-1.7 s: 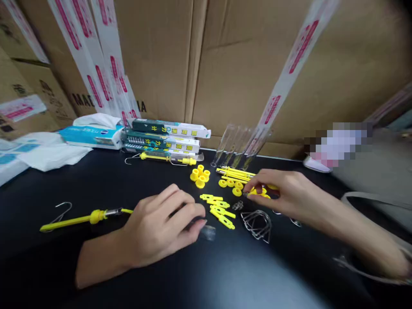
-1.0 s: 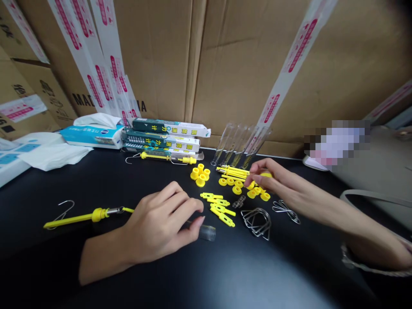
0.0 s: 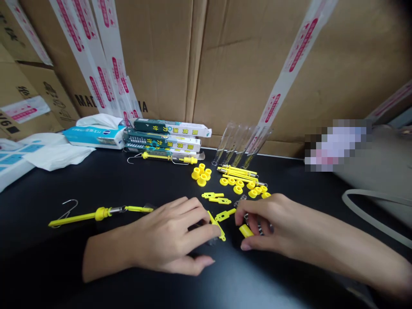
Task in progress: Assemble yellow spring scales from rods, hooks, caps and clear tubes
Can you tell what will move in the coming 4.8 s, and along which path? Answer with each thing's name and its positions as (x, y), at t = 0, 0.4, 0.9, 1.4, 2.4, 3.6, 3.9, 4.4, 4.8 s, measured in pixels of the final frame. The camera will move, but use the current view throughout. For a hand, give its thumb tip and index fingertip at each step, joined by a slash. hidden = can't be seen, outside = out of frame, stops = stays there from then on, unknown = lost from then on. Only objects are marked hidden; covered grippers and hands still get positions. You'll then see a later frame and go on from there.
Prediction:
yellow flanged cap: (247, 232) (227, 186) (214, 184) stops
clear plastic tube: (190, 230) (188, 236) (187, 232) (190, 225) hidden (278, 148) (274, 147) (271, 148) (271, 148)
yellow rod with spring: (86, 216) (86, 216) (86, 216) (86, 216) hidden (192, 226) (189, 217) (200, 219) (204, 209)
metal S-hook: (68, 209) (68, 209) (68, 209) (68, 209) hidden (193, 260) (196, 252) (213, 252) (230, 229)
yellow ring cap: (100, 214) (100, 214) (100, 214) (100, 214) hidden (192, 208) (186, 247) (205, 245) (217, 236)
flat yellow slotted connector: (138, 209) (138, 209) (138, 209) (138, 209) (138, 209) (214, 172) (196, 166) (196, 172) (192, 162)
flat yellow slotted connector: (217, 226) (217, 226) (217, 226) (216, 212) (216, 208) stops
left hand: (209, 254)/(218, 235) (209, 258)/(221, 241) (208, 262)/(220, 238) (205, 242)/(217, 220) (136, 190)/(131, 188) (210, 176)/(201, 183) (195, 175)/(189, 178) (198, 178)/(193, 182) (194, 174)/(191, 178)
right hand: (243, 245)/(239, 232) (227, 188)/(230, 184) (228, 207)/(227, 205) (223, 205)/(218, 198) (271, 160)/(262, 152) (258, 157)/(259, 155) (254, 160)/(256, 156) (280, 182)/(276, 169) (204, 250)/(202, 215)

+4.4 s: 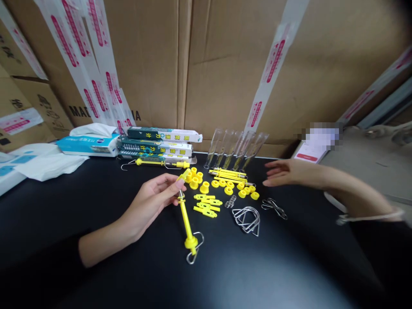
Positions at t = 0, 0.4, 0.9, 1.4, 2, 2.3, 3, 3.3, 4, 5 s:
yellow rod with spring: (185, 218) (190, 209) (182, 194) (178, 190) (178, 192) (179, 194) (179, 196) (183, 195) (185, 196) (175, 191)
metal S-hook: (196, 246) (211, 225) (203, 221) (193, 216) (184, 219) (184, 223) (181, 228) (179, 232) (179, 235) (179, 222)
yellow ring cap: (191, 243) (202, 234) (200, 220) (190, 210) (188, 216) (188, 218) (188, 224) (187, 226) (188, 227) (184, 212)
flat yellow slotted connector: (184, 176) (181, 167) (165, 184) (173, 175) (170, 176) (168, 176) (170, 178) hidden hidden (171, 174)
left hand: (187, 182)/(184, 186) (183, 179)/(181, 182) (202, 208)/(198, 212) (194, 197)/(191, 204) (195, 200)/(189, 212) (195, 202)/(188, 213) (199, 203)/(187, 215) (201, 204)/(190, 217) (204, 208)/(191, 217) (194, 196)/(187, 206)
right hand: (265, 183)/(262, 170) (194, 250)/(193, 217) (193, 236)/(190, 232) (198, 227)/(189, 226) (201, 220)/(207, 230) (200, 224)/(200, 237) (198, 219)/(206, 242) (197, 224)/(205, 248) (193, 223)/(211, 257) (179, 250)/(193, 248)

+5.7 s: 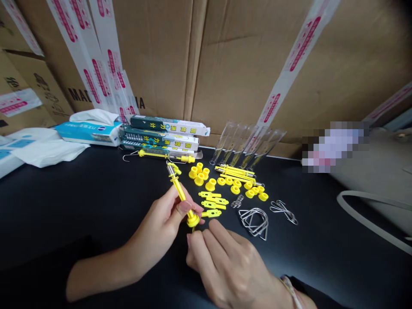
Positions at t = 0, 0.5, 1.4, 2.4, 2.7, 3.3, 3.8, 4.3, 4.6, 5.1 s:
yellow rod with spring: (181, 194) (178, 187) (184, 196) (182, 190) (186, 192) (186, 190) (191, 198) (186, 198) stops
metal S-hook: (193, 231) (199, 228) (209, 223) (196, 221) (188, 230) (187, 227) (192, 228) (189, 229) (190, 228) (193, 225)
yellow ring cap: (192, 221) (190, 212) hidden (196, 212) (193, 220) (194, 216) (186, 188) (187, 198) (186, 198) (189, 200)
flat yellow slotted connector: (176, 169) (168, 172) (152, 178) (156, 175) (167, 167) (174, 164) (171, 175) (166, 171) (165, 172) (162, 168)
left hand: (198, 196)/(194, 208) (192, 190)/(189, 203) (209, 207)/(198, 200) (201, 195)/(205, 210) (201, 199)/(202, 217) (199, 192)/(201, 211) (198, 189)/(196, 189) (204, 200)/(196, 198) (204, 199)/(201, 199) (205, 240)/(202, 205)
right hand: (192, 245)/(198, 259) (185, 232)/(191, 249) (212, 213)/(218, 245) (206, 203)/(211, 231) (200, 210)/(208, 240) (200, 210)/(204, 240) (201, 209)/(214, 241) (201, 213)/(201, 232) (203, 213)/(203, 230) (201, 208)/(204, 227)

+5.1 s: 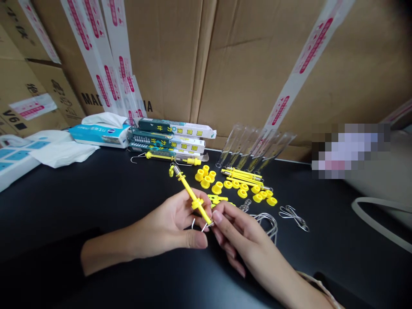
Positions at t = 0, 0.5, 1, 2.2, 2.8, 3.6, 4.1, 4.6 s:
yellow rod with spring: (194, 197) (192, 199) (191, 204) (191, 194) (193, 197) (189, 194) (193, 204) (185, 223)
metal S-hook: (202, 228) (204, 225) (213, 221) (307, 215) hidden hidden hidden hidden
yellow ring cap: (197, 203) (197, 203) (194, 205) (205, 217) (208, 220) (217, 237) (254, 175) (249, 184)
flat yellow slotted connector: (171, 171) (170, 177) hidden (177, 175) (178, 174) (168, 170) (179, 168) (185, 178)
left hand: (215, 244)/(211, 208) (212, 231)/(206, 211) (214, 231)/(203, 213) (222, 223)/(207, 211) (221, 230)/(208, 216) (198, 184)/(198, 197) (203, 193)/(193, 177) (199, 182)/(199, 200)
right hand: (209, 211)/(212, 230) (214, 212)/(215, 231) (216, 209)/(214, 227) (293, 190)/(293, 205) (234, 227)/(229, 203) (211, 242)/(206, 241) (245, 180)/(235, 169) (242, 179)/(231, 181)

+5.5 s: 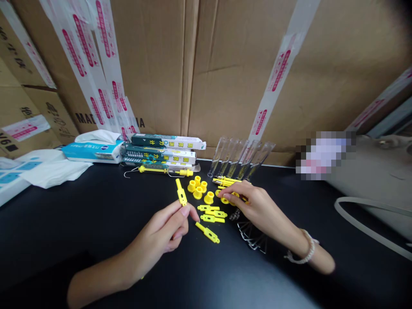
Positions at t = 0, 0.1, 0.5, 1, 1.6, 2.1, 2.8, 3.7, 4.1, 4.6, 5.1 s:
yellow rod with spring: hidden hidden hidden (189, 223) (193, 227) (193, 229) (192, 232) (197, 234) (185, 239) (168, 246) (166, 240)
flat yellow slotted connector: (182, 193) (182, 194) (184, 196) (192, 204) (205, 225) (201, 224) (203, 227) (215, 239) (229, 212) (247, 200) (203, 250)
left hand: (190, 204)/(197, 222) (191, 205)/(198, 222) (192, 208)/(198, 228) (196, 220)/(198, 241) (194, 219)/(190, 250) (193, 219)/(182, 252) (198, 233)/(191, 254) (204, 238)/(198, 258) (199, 229)/(188, 259) (196, 210)/(197, 224) (185, 195)/(185, 206)
right hand: (224, 194)/(220, 198) (224, 194)/(219, 198) (224, 194)/(220, 198) (221, 214)/(197, 199) (217, 228)/(211, 228) (210, 234)/(199, 223) (211, 232)/(203, 233) (212, 233)/(228, 251) (228, 207)/(234, 235) (247, 199)/(246, 200) (210, 247)/(197, 248)

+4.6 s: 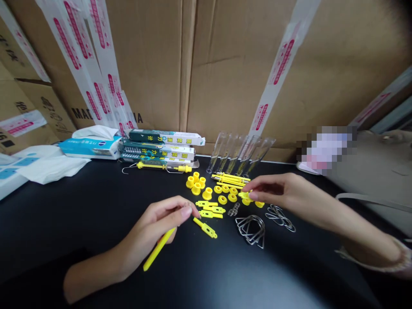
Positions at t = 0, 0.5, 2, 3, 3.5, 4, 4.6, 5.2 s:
yellow rod with spring: (164, 241) (162, 236) (201, 213) (235, 174) (235, 175) (231, 180) stops
flat yellow slotted connector: (245, 196) (199, 245) (202, 227) stops
left hand: (192, 206)/(193, 220) (181, 192)/(182, 202) (196, 215)/(183, 210) (194, 213)/(185, 215) (194, 213)/(186, 215) stops
right hand: (245, 195)/(243, 196) (206, 242)/(193, 243) (224, 219)/(208, 212) (243, 178)/(238, 177) (244, 179)/(239, 176) (241, 182)/(233, 181) stops

